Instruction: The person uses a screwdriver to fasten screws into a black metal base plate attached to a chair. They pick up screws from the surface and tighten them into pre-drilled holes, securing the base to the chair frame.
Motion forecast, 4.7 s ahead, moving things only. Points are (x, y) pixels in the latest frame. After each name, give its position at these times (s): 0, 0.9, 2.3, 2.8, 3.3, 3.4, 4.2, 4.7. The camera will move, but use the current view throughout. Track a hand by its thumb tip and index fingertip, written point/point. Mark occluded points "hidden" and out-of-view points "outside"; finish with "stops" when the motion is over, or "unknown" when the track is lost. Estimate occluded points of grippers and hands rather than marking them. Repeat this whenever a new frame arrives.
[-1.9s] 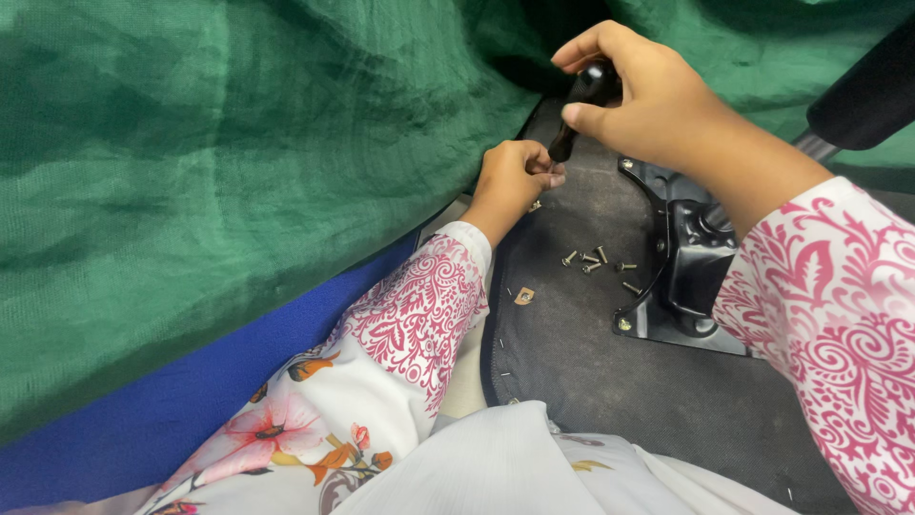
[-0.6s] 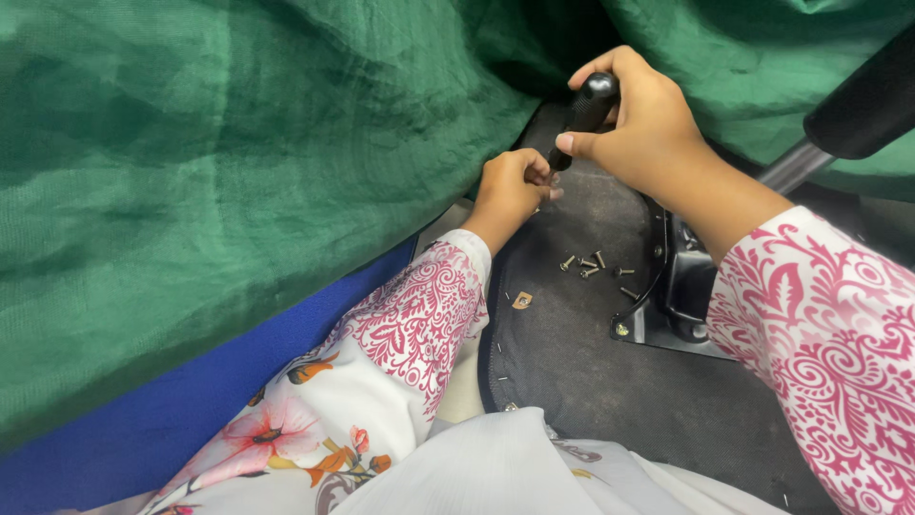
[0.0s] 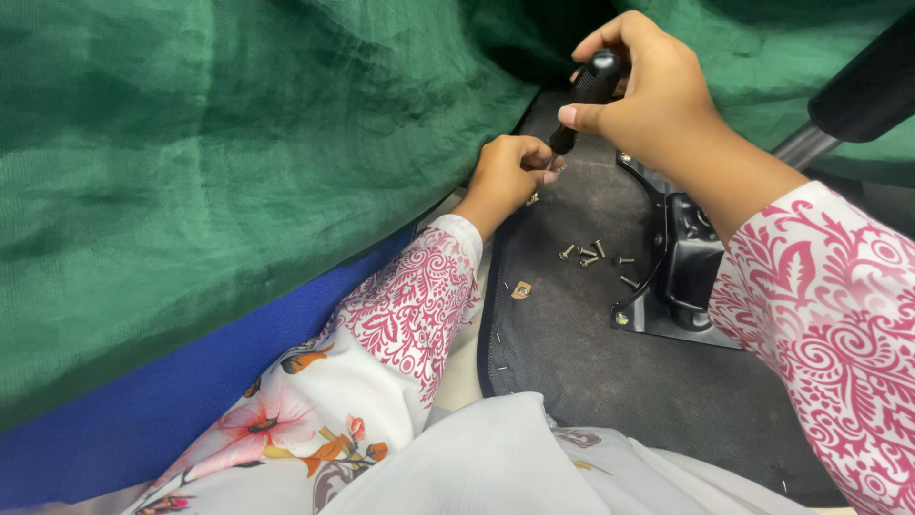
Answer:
black-handled screwdriver: (576, 114) (575, 120) (626, 136) (679, 180) (713, 204) (709, 204) stops
left hand: (557, 174)/(557, 163) (559, 183)/(544, 174) (541, 207)/(524, 202) (545, 210)/(532, 202) (548, 208)/(526, 208) (545, 212)/(524, 200) (540, 210)/(530, 204) (542, 211)/(522, 209)
right hand: (565, 119)/(589, 60) (544, 116)/(582, 81) (624, 145)/(630, 105) (679, 195)/(689, 157) (720, 214)/(736, 181) (717, 215)/(735, 182) (711, 216)/(731, 182) (708, 218)/(727, 183)

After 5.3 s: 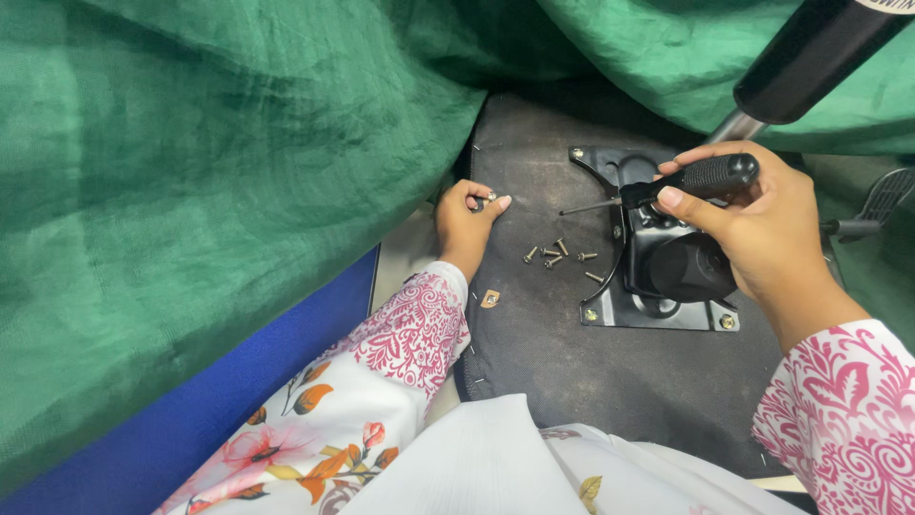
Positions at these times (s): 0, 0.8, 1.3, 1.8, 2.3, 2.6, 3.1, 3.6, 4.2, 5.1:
black-handled screwdriver: (661, 189) (661, 188) (661, 189) (659, 191) (660, 190) (660, 190) (660, 189) (664, 189) (670, 200) (575, 250)
small silver screw: (488, 199) (488, 196) (489, 196) (487, 198) (488, 200) (491, 197) (491, 194) (555, 179) (573, 228) (524, 240)
left hand: (506, 204)/(489, 199) (509, 201)/(488, 201) (511, 202)/(489, 202) (506, 206)/(490, 199) (508, 210)/(491, 188) (511, 202)/(495, 203) (514, 200)/(489, 205) (569, 190)/(546, 188) (561, 236)/(561, 217) (505, 305)/(504, 275)
right hand: (667, 198)/(683, 163) (668, 201)/(684, 162) (667, 203)/(683, 165) (665, 202)/(681, 166) (667, 203)/(681, 167) (667, 204)/(681, 168) (664, 203)/(678, 167) (668, 201)/(682, 167) (669, 202)/(688, 173) (548, 270)/(563, 231)

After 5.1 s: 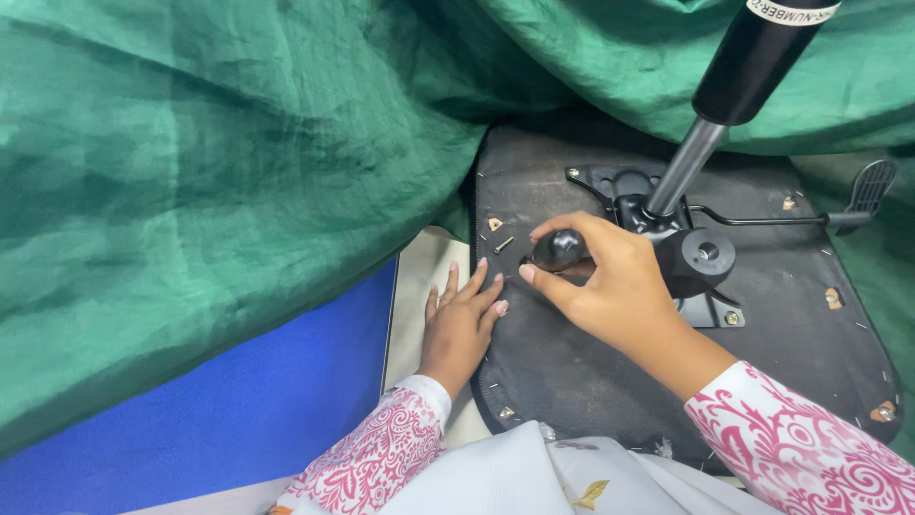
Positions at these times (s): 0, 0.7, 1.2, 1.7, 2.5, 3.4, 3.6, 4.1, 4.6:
black-handled screwdriver: (550, 252) (597, 278) (611, 267) (507, 256) (518, 277) (503, 266) (505, 259) (479, 280) (500, 262)
small silver screw: (503, 245) (563, 254) (589, 241) hidden hidden hidden hidden hidden hidden
left hand: (501, 309)/(500, 281) (555, 236)/(526, 195) (565, 225)/(569, 190) (492, 307)/(480, 280) (500, 320)/(492, 308) (500, 309)/(499, 300) (505, 306)/(506, 297) (495, 305)/(497, 292) (505, 303)/(504, 289)
right hand: (526, 271)/(538, 235) (570, 300)/(582, 260) (576, 287)/(592, 256) (482, 274)/(495, 240) (496, 301)/(507, 265) (484, 293)/(485, 254) (475, 281)/(493, 237) (461, 304)/(455, 268) (485, 248)/(491, 221)

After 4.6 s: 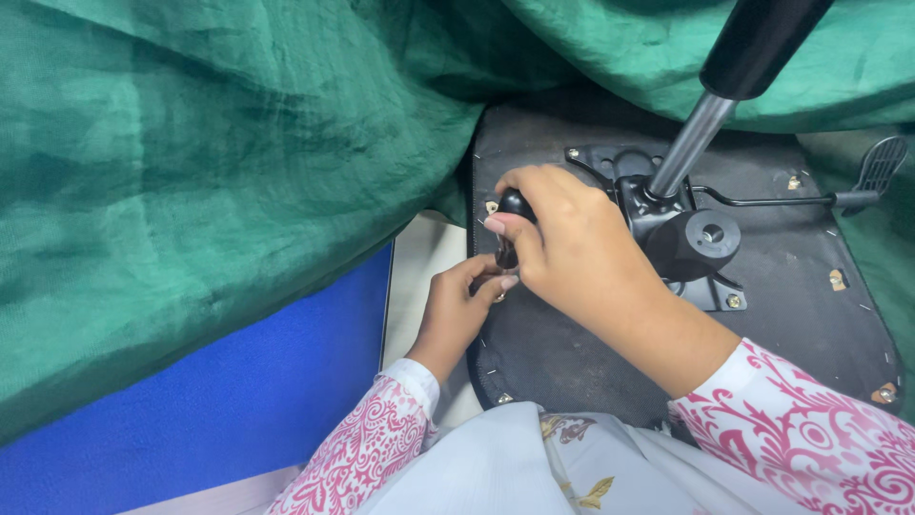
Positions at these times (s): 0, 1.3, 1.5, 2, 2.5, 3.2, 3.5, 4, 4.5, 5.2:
black-handled screwdriver: (510, 237) (509, 235) (510, 233) (510, 238) (500, 244) (518, 233) (519, 242) (521, 244) (524, 243) (491, 236)
left hand: (511, 281)/(510, 267) (513, 279)/(491, 277) (511, 278)/(490, 277) (520, 278)/(493, 274) (504, 296)/(501, 287) (512, 281)/(510, 272) (516, 285)/(512, 274) (514, 284)/(505, 275) (520, 283)/(506, 277) (511, 281)/(494, 274)
right hand: (495, 223)/(502, 194) (494, 242)/(501, 193) (499, 243)/(495, 196) (504, 237)/(490, 201) (491, 235)/(473, 202) (509, 233)/(499, 188) (503, 236)/(499, 194) (503, 236)/(494, 199) (500, 236)/(507, 194) (485, 258)/(504, 200)

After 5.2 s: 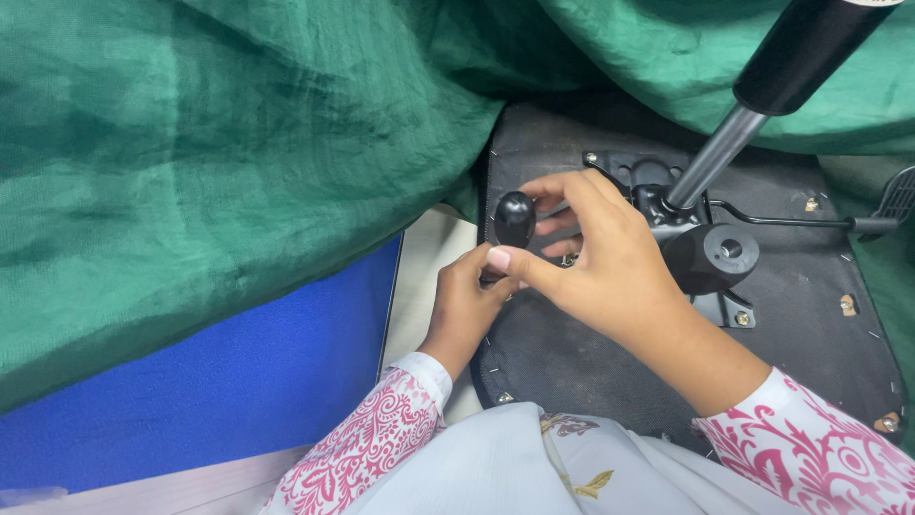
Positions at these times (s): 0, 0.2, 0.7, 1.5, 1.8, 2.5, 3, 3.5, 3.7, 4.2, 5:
black-handled screwdriver: (513, 232) (521, 238) (539, 244) (536, 225) (537, 225) (522, 233) (525, 236) (525, 234) (528, 228) (525, 231) (532, 232)
left hand: (524, 280)/(507, 273) (528, 286)/(509, 272) (533, 281)/(515, 276) (524, 272)/(524, 262) (528, 276)/(515, 269) (514, 271)/(513, 256) (517, 273)/(512, 263) (526, 276)/(504, 267) (519, 271)/(519, 257) (520, 271)/(509, 257) (517, 271)/(512, 262)
right hand: (506, 253)/(527, 197) (505, 248)/(527, 203) (511, 245)/(513, 193) (522, 238)/(526, 184) (522, 241)/(537, 185) (512, 239)/(498, 184) (504, 236)/(505, 190) (505, 235)/(505, 178) (513, 230)/(515, 154) (504, 235)/(509, 171) (511, 232)/(534, 161)

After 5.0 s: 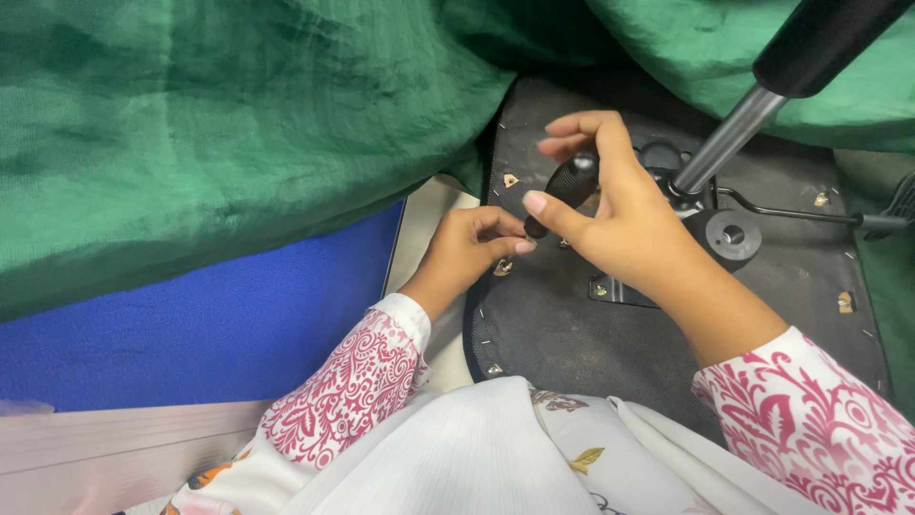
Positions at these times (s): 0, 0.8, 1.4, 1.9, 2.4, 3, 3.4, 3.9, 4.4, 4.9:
right hand: (530, 203)/(562, 130) (533, 203)/(553, 131) (518, 215)/(542, 156) (526, 209)/(550, 131) (535, 203)/(559, 130) (516, 228)/(540, 170) (518, 227)/(540, 179) (514, 227)/(536, 186) (524, 225)/(538, 182) (521, 217)/(542, 162)

